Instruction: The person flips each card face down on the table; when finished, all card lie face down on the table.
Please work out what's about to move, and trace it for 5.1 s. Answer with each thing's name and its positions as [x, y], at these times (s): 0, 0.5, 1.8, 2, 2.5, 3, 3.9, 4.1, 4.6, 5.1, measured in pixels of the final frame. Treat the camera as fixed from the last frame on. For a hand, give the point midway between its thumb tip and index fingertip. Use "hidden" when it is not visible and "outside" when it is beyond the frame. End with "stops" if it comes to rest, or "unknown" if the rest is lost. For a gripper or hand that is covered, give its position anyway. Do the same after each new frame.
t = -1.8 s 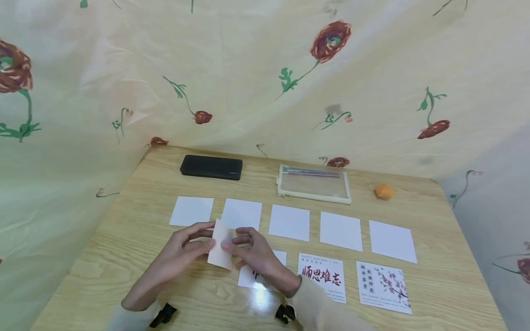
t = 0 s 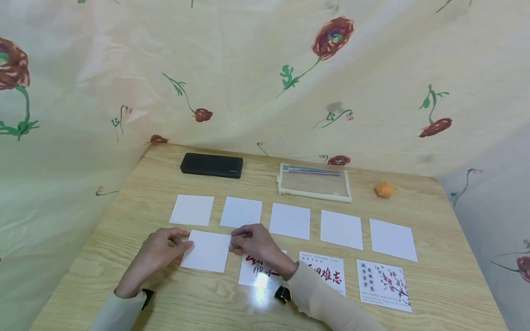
white card with bright red calligraphy: [263, 268] [263, 268] [263, 268] [263, 268] [264, 267] [265, 265] [268, 261] [265, 254] [266, 249] [266, 255]
left hand: [200, 240] [208, 235] [258, 254] [257, 254] [258, 252] [261, 254] [278, 254] [274, 248] [260, 240] [257, 248]
right hand: [239, 238] [253, 237] [303, 250] [303, 250] [302, 248] [302, 245] [279, 252] [279, 249] [292, 247] [296, 251]

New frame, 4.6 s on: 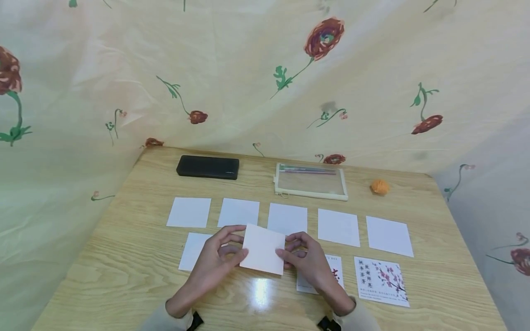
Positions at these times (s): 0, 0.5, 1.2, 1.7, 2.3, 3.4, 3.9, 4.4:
white card with bright red calligraphy: [263, 249] [264, 254] [262, 260] stops
left hand: [257, 240] [254, 248] [254, 256] [254, 260] [289, 259] [313, 268] [316, 269] [317, 271]
right hand: [290, 246] [294, 250] [293, 253] [296, 252] [322, 250] [352, 263] stops

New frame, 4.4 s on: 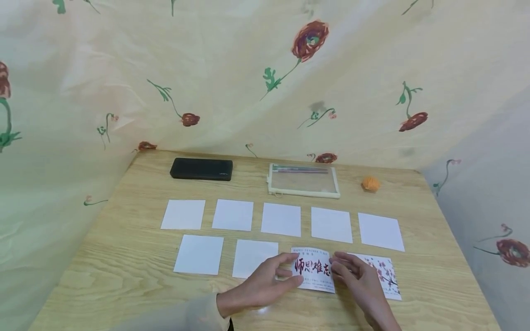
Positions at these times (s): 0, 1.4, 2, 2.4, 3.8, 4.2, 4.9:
left hand: [310, 267] [316, 259] [303, 256] [302, 261] [308, 259] [324, 261] [366, 274]
right hand: [342, 257] [330, 256] [339, 254] [340, 258] [342, 258] [356, 255] [399, 258]

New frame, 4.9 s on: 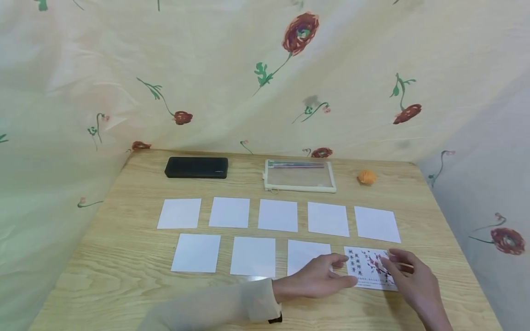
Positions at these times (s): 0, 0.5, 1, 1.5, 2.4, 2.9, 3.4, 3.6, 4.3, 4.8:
white card with plum blossom print: [370, 268] [370, 268] [369, 267] [371, 269] [354, 260] [357, 259] [361, 262] stops
left hand: [362, 268] [363, 261] [365, 263] [368, 266] [365, 253] [353, 246] [352, 253] [353, 253] [352, 263] [360, 258]
right hand: [396, 251] [397, 252] [396, 253] [404, 251] [368, 254] [378, 250] [385, 253] stops

